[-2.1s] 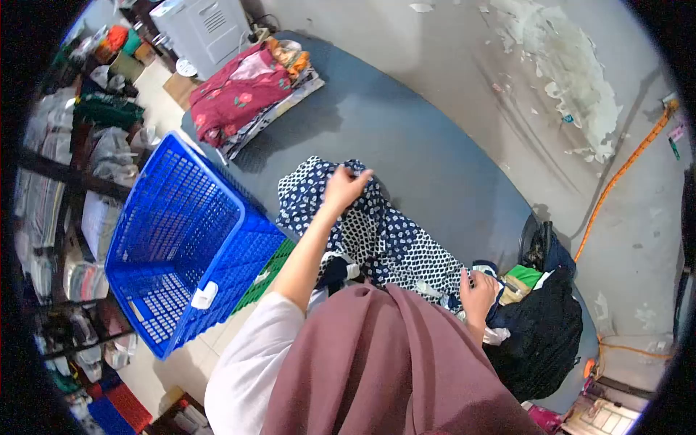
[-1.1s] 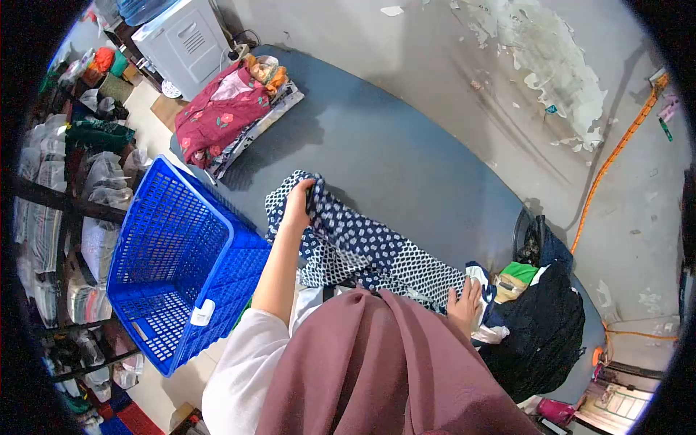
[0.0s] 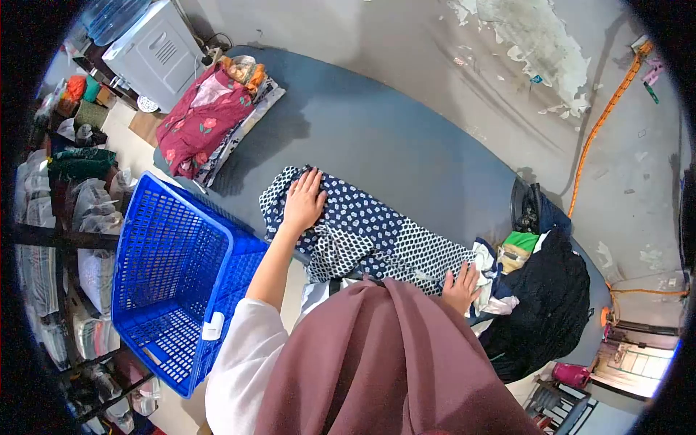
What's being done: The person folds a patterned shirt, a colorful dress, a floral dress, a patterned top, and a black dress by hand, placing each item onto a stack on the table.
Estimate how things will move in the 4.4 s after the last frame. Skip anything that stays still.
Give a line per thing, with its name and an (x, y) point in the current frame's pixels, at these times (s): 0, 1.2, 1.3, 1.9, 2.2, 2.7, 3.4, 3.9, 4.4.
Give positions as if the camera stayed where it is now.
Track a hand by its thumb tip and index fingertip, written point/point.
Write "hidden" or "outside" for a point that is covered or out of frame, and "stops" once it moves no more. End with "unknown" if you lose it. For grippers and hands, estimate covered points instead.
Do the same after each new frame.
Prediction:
navy and white patterned dress: (375, 239) (376, 239) (378, 238) (375, 238) (374, 239) (379, 243) (381, 244) (393, 243) (399, 243)
left hand: (324, 193)/(319, 173) (370, 222)/(362, 213) (374, 213)/(368, 198) (328, 213)/(332, 202) (343, 213)/(330, 215) (345, 214)/(330, 214) (351, 208)/(331, 210) (387, 250)/(383, 220) (398, 260)/(396, 228)
right hand: (449, 274)/(467, 263) (372, 260)/(372, 248) (375, 261)/(372, 251) (377, 269)/(373, 255) (391, 266)/(387, 251) (458, 276)/(458, 269) (484, 273)/(483, 269) (448, 261)/(464, 248) (469, 266)/(490, 264)

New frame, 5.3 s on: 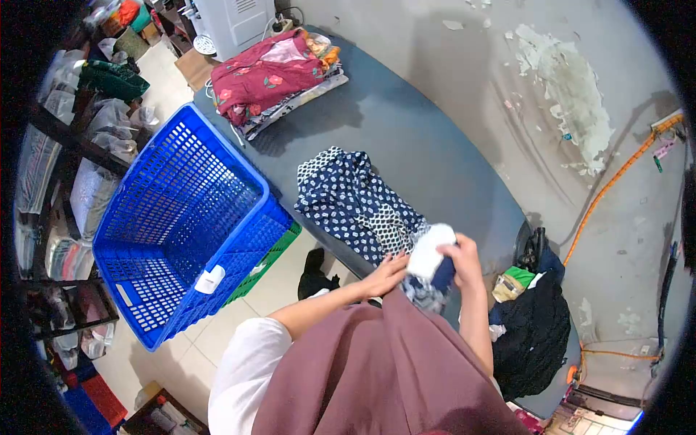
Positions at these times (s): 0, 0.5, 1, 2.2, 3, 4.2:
navy and white patterned dress: (375, 217) (358, 204) (390, 223) (218, 21) (231, 46) (227, 46)
left hand: (407, 275)/(413, 258) (362, 251)/(384, 254) (322, 227)/(333, 223) (209, 19)/(251, 22) (210, 72)/(204, 82) (212, 77)/(203, 76)
right hand: (439, 248)/(438, 242) (423, 213)/(429, 214) (425, 213)/(423, 201) (310, 12)/(309, 9) (294, 68)/(297, 68) (289, 68)/(297, 61)

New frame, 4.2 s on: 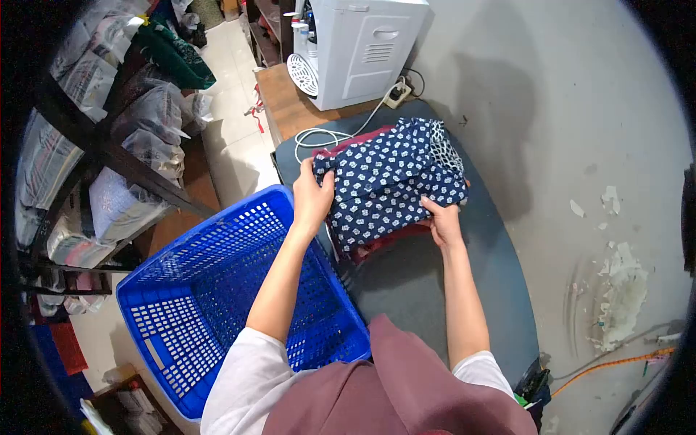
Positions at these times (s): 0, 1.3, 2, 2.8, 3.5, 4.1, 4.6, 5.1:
navy and white patterned dress: (389, 181) (414, 172) (436, 227) stops
long black dress: (535, 411) (535, 411) outside outside (490, 396) outside outside (591, 386)
left hand: (330, 173)/(314, 160) (376, 193)/(364, 158) (444, 385)/(455, 369) (533, 431)/outside (438, 318)/(437, 308) (483, 382)/(488, 386) (563, 320)/(569, 316) (639, 224)/(653, 207)
right hand: (424, 200)/(430, 188) (454, 367)/(467, 359) outside outside (472, 430)/(479, 428) outside outside unknown

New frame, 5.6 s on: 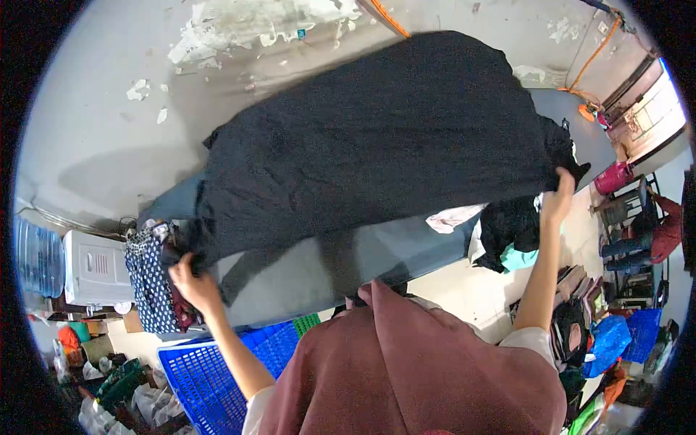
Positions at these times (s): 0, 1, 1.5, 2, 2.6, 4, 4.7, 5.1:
long black dress: (375, 147) (415, 176) (393, 165) (450, 308) (368, 180) (359, 201) (352, 185) (350, 170)
left hand: (195, 275)/(187, 256) (266, 295)/(260, 295) (205, 292)/(198, 277) (198, 408)/(173, 398) (212, 163)/(191, 151) (261, 300)/(258, 300) (259, 321)/(262, 323) (203, 273)/(202, 279)
right hand: (557, 191)/(560, 168) (542, 206)/(552, 204) (441, 207)/(437, 189) (612, 186)/(616, 174) (456, 72)/(454, 56) (535, 113)/(532, 109) (408, 198)/(397, 191) (486, 88)/(481, 85)

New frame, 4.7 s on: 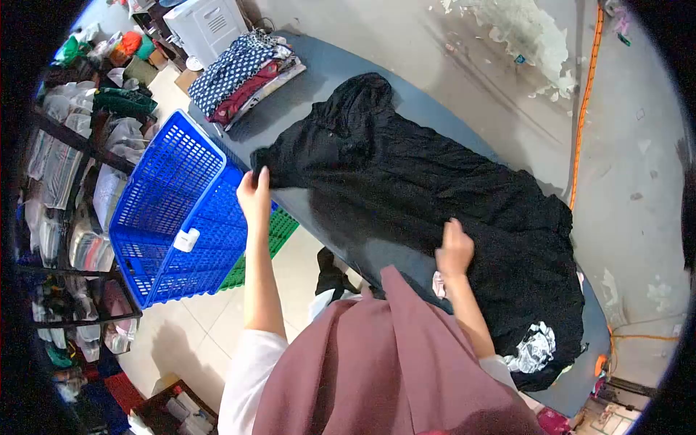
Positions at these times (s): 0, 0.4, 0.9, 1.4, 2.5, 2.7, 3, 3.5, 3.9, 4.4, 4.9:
long black dress: (430, 185) (442, 174) (509, 124) (436, 202) (436, 202) (436, 202) (431, 197) (418, 175) (406, 179) (413, 192) (416, 170)
left hand: (263, 171)/(263, 175) (277, 97)/(271, 99) outside/(240, 2) (294, 189)/(293, 157) (308, 198)/(294, 180) (308, 178)/(291, 163) (297, 150)/(282, 142) (313, 97)/(303, 96) (317, 86)/(312, 80) (363, 77)/(354, 72) (326, 23)/(316, 26)
right hand: (449, 240)/(450, 225) (581, 248)/(581, 241) (643, 339)/(650, 328) (491, 331)/(510, 312) (419, 266)/(453, 259) (410, 255)/(437, 242) (438, 237)/(461, 230) (466, 158)/(479, 148) (481, 152)/(484, 139) (485, 158)/(487, 152) (509, 157)/(514, 157)

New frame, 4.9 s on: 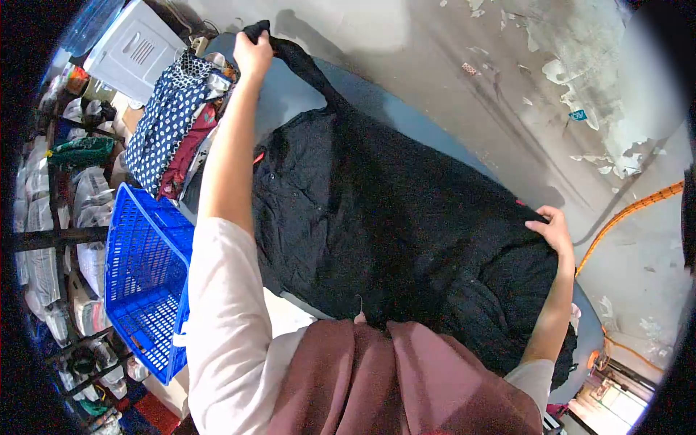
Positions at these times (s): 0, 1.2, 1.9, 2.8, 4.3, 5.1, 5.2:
long black dress: (413, 223) (421, 250) (448, 282) (452, 259) (404, 226) (411, 239) (408, 236)
left hand: (269, 31)/(257, 38) (320, 288)/(339, 288) (218, 240)/(234, 226) (284, 210)/(278, 193) (279, 215)/(271, 190) (334, 106)/(319, 103) (344, 102)/(331, 98)
right hand: (528, 222)/(534, 219) (371, 323)/(382, 302) (507, 370)/(512, 366) (561, 349)/(570, 345) (378, 237)/(393, 244) (489, 227)/(497, 201) (495, 232)/(501, 211)

